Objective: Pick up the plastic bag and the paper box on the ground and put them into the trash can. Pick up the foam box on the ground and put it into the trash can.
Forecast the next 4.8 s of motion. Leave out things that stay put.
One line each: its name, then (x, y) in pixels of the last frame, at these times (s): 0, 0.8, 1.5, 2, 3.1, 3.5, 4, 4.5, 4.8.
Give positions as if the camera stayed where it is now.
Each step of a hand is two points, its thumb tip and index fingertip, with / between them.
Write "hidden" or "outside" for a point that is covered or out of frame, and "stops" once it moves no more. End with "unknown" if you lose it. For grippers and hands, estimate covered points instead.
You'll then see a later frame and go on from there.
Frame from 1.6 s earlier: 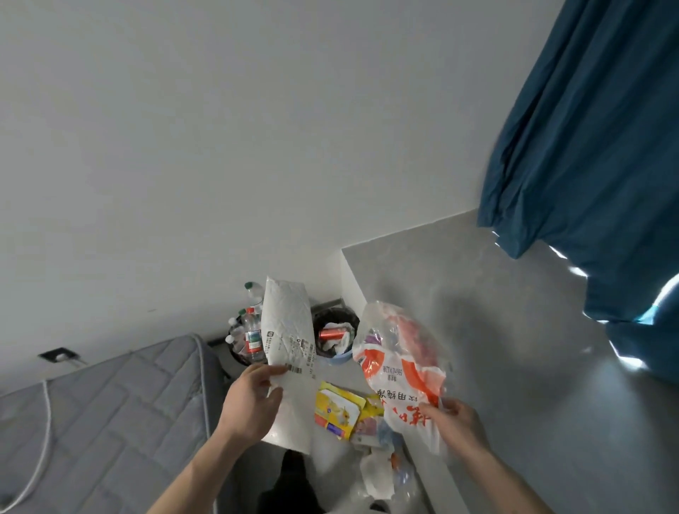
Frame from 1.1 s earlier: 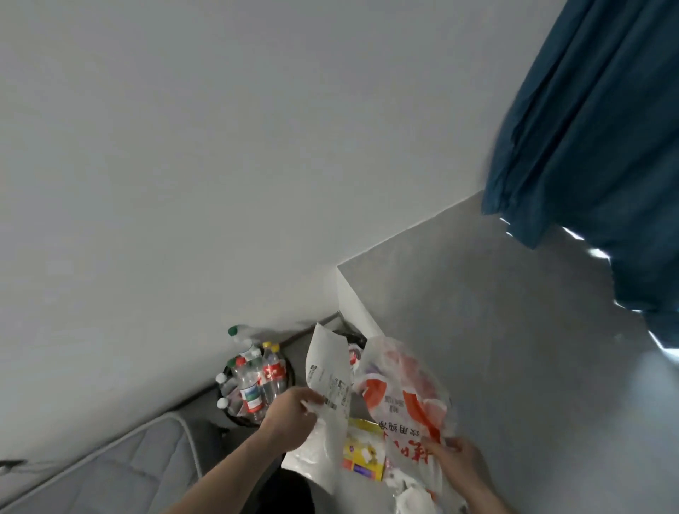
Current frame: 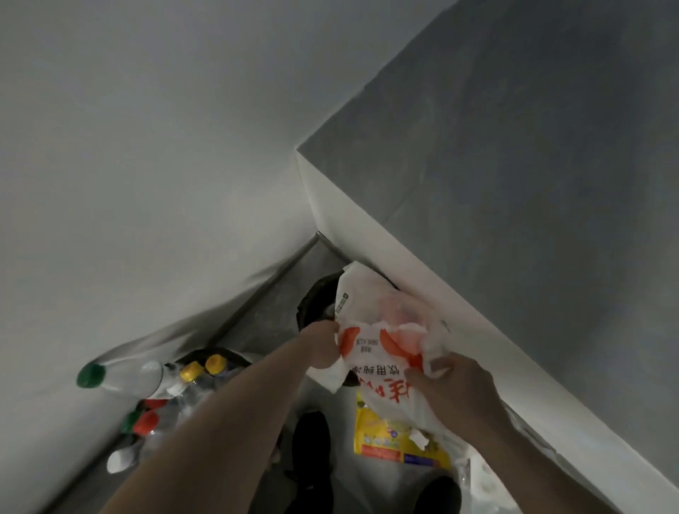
white plastic mailer bag: (352, 297) (316, 318) (328, 349) (327, 347) (327, 347) (327, 347) hidden hidden hidden
clear plastic bag with red print: (390, 355) (346, 308) (362, 316) (351, 312) stops
white tray with round holes and clear wrap: (488, 479) (488, 479) (488, 479) (488, 479) (488, 479) (488, 479) (488, 479) (492, 471) (486, 461)
left hand: (339, 343)/(339, 336) (337, 340)/(344, 304) (346, 324)/(356, 301) (382, 444)/(396, 421) outside outside outside outside outside
right hand: (406, 366)/(426, 372) (356, 336)/(358, 322) (390, 368)/(407, 339) (460, 508)/(480, 453) outside outside outside (485, 499)/(513, 463) (478, 479)/(521, 460)

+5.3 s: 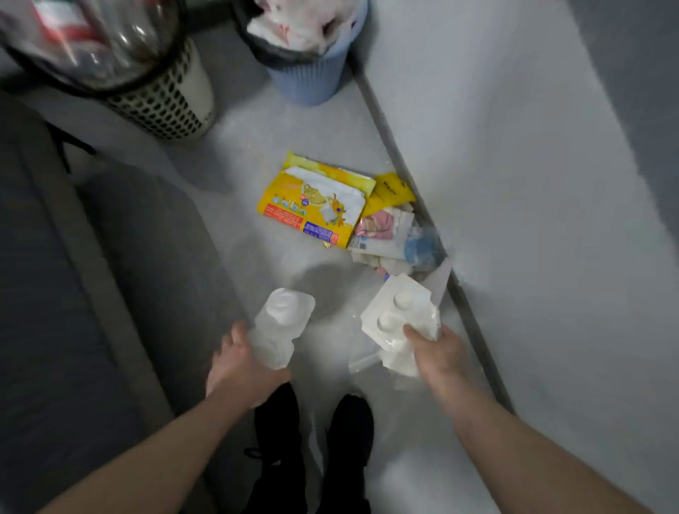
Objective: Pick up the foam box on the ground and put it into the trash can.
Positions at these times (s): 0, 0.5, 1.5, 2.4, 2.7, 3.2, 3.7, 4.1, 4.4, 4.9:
white foam clamshell box: (280, 326) outside hidden hidden hidden hidden outside outside outside outside
white tray with round holes and clear wrap: (401, 320) outside hidden hidden hidden hidden outside outside outside outside
right hand: (405, 326)/(415, 332) outside unknown

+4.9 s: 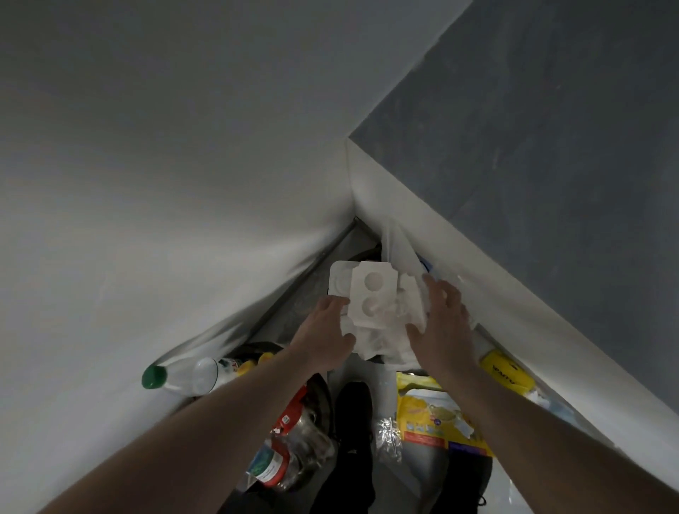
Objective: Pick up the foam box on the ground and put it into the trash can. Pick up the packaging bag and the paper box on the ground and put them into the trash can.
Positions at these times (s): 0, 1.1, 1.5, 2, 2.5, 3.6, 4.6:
white foam clamshell box: (339, 288) (350, 283) (351, 279) (344, 293) stops
white tray with round holes and clear wrap: (378, 299) (385, 290) (394, 294) (392, 302) stops
blue snack wrapper with clear and orange packaging: (574, 469) (574, 469) (574, 469) (574, 469) (574, 469) (574, 469) (558, 465)
left hand: (352, 335)/(347, 299) (369, 329)/(375, 297) (374, 327)/(379, 299) (365, 356)/(372, 324) (429, 498)/(414, 430) outside (459, 505)/(434, 476)
right hand: (408, 324)/(428, 276) (387, 314)/(396, 308) (410, 344)/(404, 318) (425, 374)/(421, 327) outside/(546, 458) outside (535, 491)/(578, 458)

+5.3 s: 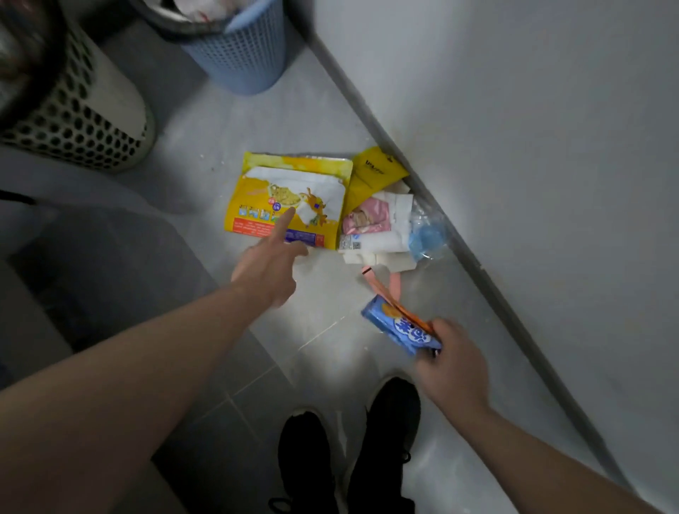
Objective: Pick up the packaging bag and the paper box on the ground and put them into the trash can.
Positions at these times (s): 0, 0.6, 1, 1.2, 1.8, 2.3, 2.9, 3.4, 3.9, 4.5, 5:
large yellow packaging bag: (289, 199) (281, 195) (285, 214) (229, 264) hidden hidden hidden hidden hidden outside outside
blue snack wrapper with clear and orange packaging: (401, 324) (406, 224) (469, 277) (588, 351) hidden hidden hidden hidden hidden outside outside
left hand: (280, 275)/(308, 249) (282, 273)/(295, 240) (252, 341)/(269, 268) outside/(209, 365) unknown
right hand: (421, 350)/(427, 343) (394, 248)/(407, 246) (466, 326)/(473, 307) (628, 463)/(620, 401) unknown

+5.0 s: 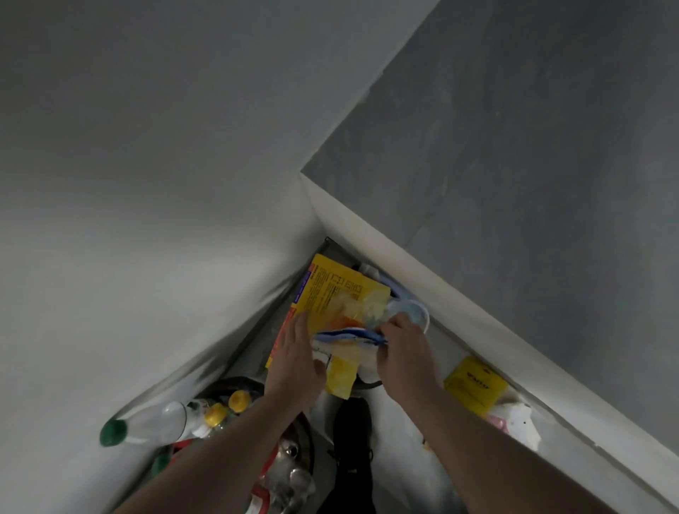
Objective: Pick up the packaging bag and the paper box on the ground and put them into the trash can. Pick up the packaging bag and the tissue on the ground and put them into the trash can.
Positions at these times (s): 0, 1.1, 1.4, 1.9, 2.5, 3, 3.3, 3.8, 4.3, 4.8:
large yellow packaging bag: (331, 307) (307, 317) (306, 320) (341, 321) (342, 313) (319, 306) (305, 323) stops
blue snack wrapper with clear and orange packaging: (352, 335) (361, 319) (362, 317) (365, 321) (362, 325) (363, 335) (355, 334) stops
left hand: (319, 360)/(302, 309) (347, 329)/(346, 303) (350, 327)/(347, 296) (326, 349)/(337, 311) (341, 337)/(342, 305) (336, 353)/(337, 308) (358, 406)/(365, 364) (423, 440)/(420, 389) outside outside
right hand: (381, 343)/(375, 339) (372, 344)/(371, 307) (359, 357)/(353, 327) (332, 346)/(339, 319) (348, 359)/(345, 327) (378, 400)/(371, 355) (442, 465)/(438, 412) outside/(548, 500) outside outside

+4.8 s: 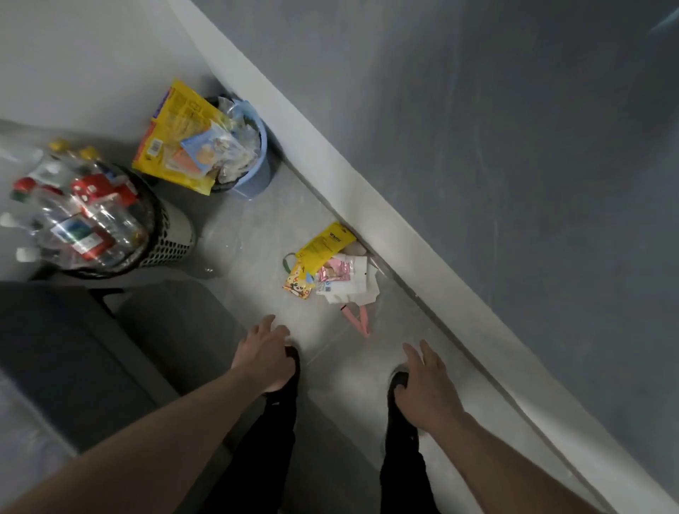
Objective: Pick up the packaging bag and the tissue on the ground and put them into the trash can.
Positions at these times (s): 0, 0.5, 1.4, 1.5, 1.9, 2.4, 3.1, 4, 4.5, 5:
small yellow pouch: (325, 247) (325, 247) (328, 307) (317, 329) (289, 369) outside hidden hidden outside outside
pink and white wrappers with tissue: (345, 277) (345, 277) (375, 321) (384, 330) (419, 388) hidden hidden hidden hidden outside
left hand: (286, 355)/(289, 328) (325, 297)/(312, 272) (308, 345)/(313, 339) (305, 358)/(308, 355) (275, 433)/(280, 435) unknown
right hand: (401, 381)/(409, 341) (369, 315)/(384, 292) (389, 331)/(393, 330) (399, 343)/(406, 342) (452, 406)/(452, 388) unknown

